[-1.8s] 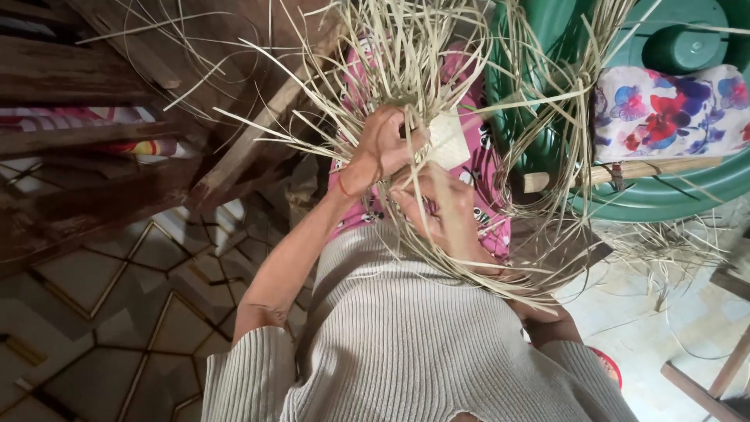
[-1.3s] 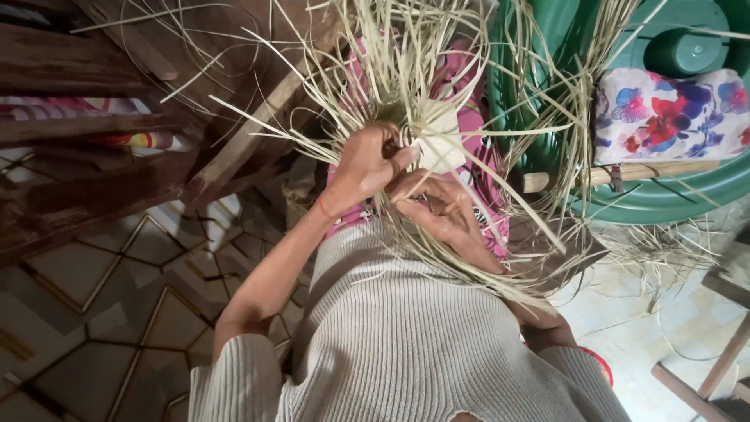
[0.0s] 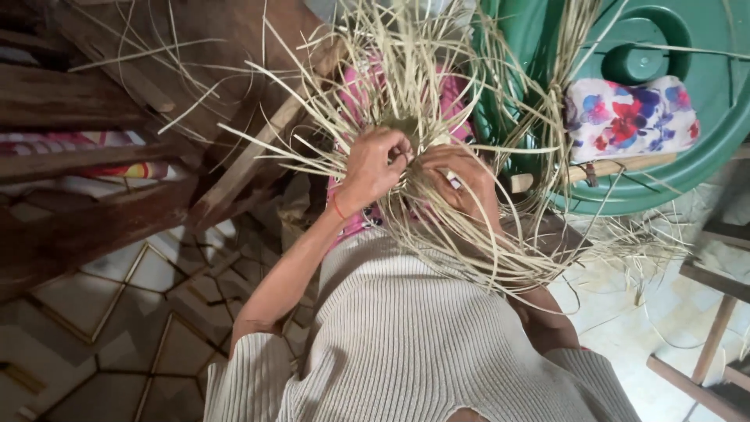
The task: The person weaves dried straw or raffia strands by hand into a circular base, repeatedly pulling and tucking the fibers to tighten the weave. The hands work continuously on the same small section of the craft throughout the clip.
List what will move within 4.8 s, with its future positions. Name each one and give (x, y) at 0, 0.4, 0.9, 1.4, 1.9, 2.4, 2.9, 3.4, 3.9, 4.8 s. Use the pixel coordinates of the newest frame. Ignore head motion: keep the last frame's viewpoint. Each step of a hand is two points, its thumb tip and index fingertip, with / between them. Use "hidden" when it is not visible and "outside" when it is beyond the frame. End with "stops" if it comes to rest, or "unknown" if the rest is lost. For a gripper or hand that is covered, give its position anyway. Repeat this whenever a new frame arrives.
woven straw basket with loose strands: (408, 136) (412, 140) (460, 100) (416, 112) (413, 100) (406, 119) (411, 132) (412, 137) (411, 134) (415, 130)
left hand: (408, 155)/(405, 154) (417, 167)/(413, 171) (465, 133)/(468, 124) (407, 148)/(405, 151) (411, 145)/(413, 130) (389, 131)/(398, 127) (406, 158)/(412, 154) (396, 157)/(404, 157) (416, 167)/(412, 165) (412, 154)/(420, 157)
right hand: (424, 171)/(422, 167) (428, 181)/(423, 177) (456, 147)/(451, 144) (425, 136)/(418, 144) (422, 126)/(426, 133) (435, 87)/(431, 93) (420, 166)/(420, 158) (423, 179)/(421, 189) (427, 153)/(427, 159) (426, 165)/(426, 164)

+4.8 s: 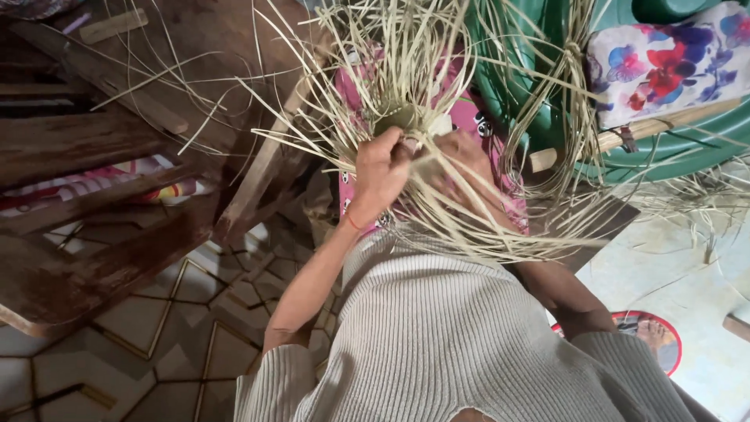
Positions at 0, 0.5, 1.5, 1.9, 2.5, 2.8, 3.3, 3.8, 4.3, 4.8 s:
woven straw basket with loose strands: (410, 124) (410, 135) (416, 135) (421, 143) (414, 138) (413, 137) (414, 138) (419, 141) (414, 149) (412, 146)
left hand: (409, 151)/(418, 153) (406, 158)/(403, 162) (414, 157)/(419, 157) (419, 159)/(413, 170) (425, 163)/(428, 162) (425, 161)/(427, 163) (426, 161)/(432, 159) (427, 163)/(429, 150) (331, 147)/(323, 124) (385, 144)/(376, 127)
right hand: (427, 159)/(428, 158) (418, 183)/(423, 183) (446, 174)/(437, 170) (531, 181)/(495, 160) (431, 154)/(439, 154) (438, 158)/(444, 168) (426, 164)/(438, 161) (414, 197)/(420, 161) (405, 217)/(403, 173) (409, 209)/(406, 173)

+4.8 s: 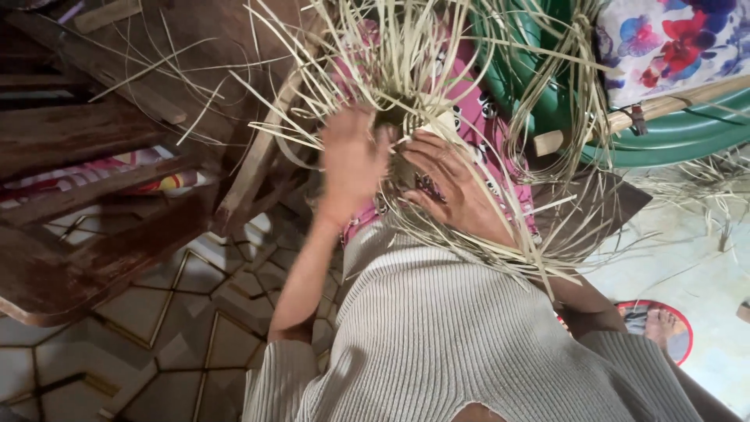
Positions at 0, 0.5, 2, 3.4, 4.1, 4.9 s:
left hand: (380, 126)/(371, 108) (370, 135)/(364, 127) (407, 157)/(408, 162) (420, 150)/(423, 153) (422, 155)/(421, 151) (431, 161)/(432, 153)
right hand: (405, 193)/(401, 155) (402, 193)/(399, 164) (419, 179)/(414, 177) (436, 171)/(439, 175) (440, 142)/(434, 130) (448, 129)/(447, 134)

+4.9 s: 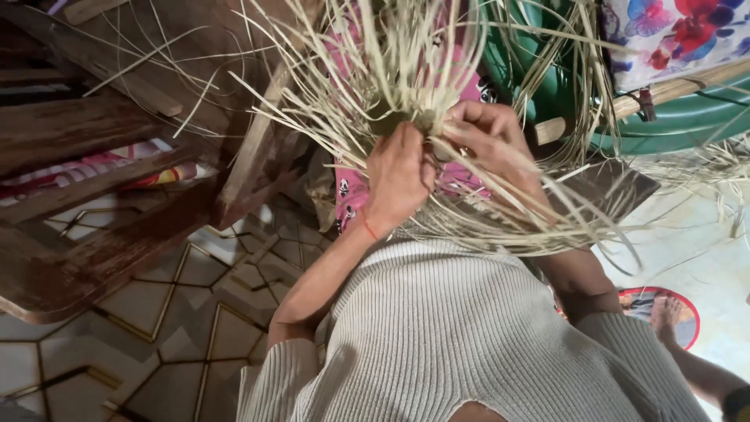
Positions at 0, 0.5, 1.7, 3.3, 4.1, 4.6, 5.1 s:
woven straw basket with loose strands: (408, 120) (406, 117) (407, 112) (405, 121) (394, 112) (401, 112) (402, 103)
left hand: (427, 154)/(428, 146) (422, 142)/(421, 147) (417, 135)/(418, 128) (302, 157)/(309, 124) (376, 126)/(369, 122) (401, 144)/(404, 145) (393, 130)/(400, 130)
right hand: (442, 122)/(442, 127) (453, 122)/(444, 128) (436, 155)/(437, 141) (397, 173)/(395, 139) (397, 177)/(393, 146) (428, 140)/(431, 143) (430, 141)/(433, 129)

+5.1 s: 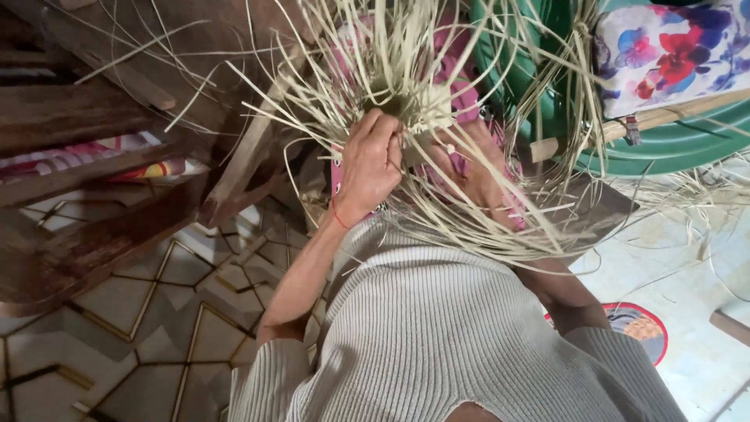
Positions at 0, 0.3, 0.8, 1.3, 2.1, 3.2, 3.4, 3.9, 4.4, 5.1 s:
left hand: (395, 138)/(402, 139) (397, 148)/(402, 137) (406, 134)/(405, 132) (414, 144)/(410, 150) (412, 144)/(418, 139) (419, 143)/(419, 134) (416, 143)/(420, 138) (421, 139)/(428, 137) (428, 146)/(426, 140) (425, 148)/(425, 144)
right hand: (431, 151)/(434, 139) (410, 143)/(404, 132) (422, 155)/(414, 150) (423, 165)/(422, 157) (431, 138)/(422, 124) (436, 132)/(431, 121) (434, 136)/(431, 123) (441, 146)/(438, 145) (443, 140)/(438, 140) (448, 143)/(449, 131)

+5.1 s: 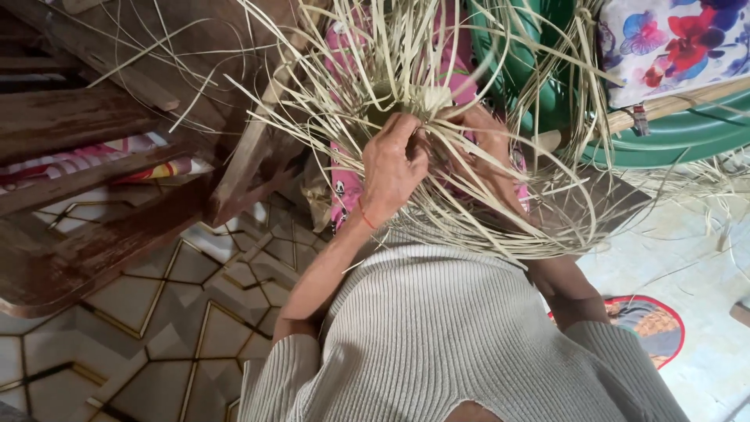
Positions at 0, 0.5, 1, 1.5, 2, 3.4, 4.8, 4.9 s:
woven straw basket with loose strands: (405, 110) (407, 110) (406, 114) (413, 120) (439, 98) (391, 119) stops
left hand: (420, 141)/(420, 137) (419, 134)/(425, 142) (421, 141)/(420, 139) (431, 140)/(425, 139) (449, 100)/(459, 90) (396, 147)/(392, 137) (414, 147)/(408, 137) (419, 154)/(410, 139)
right hand: (445, 135)/(447, 122) (444, 146)/(446, 137) (447, 161)/(445, 150) (572, 195)/(544, 207) (446, 154)/(468, 119) (426, 130)/(432, 124) (408, 181)/(410, 166) (406, 186)/(405, 169)

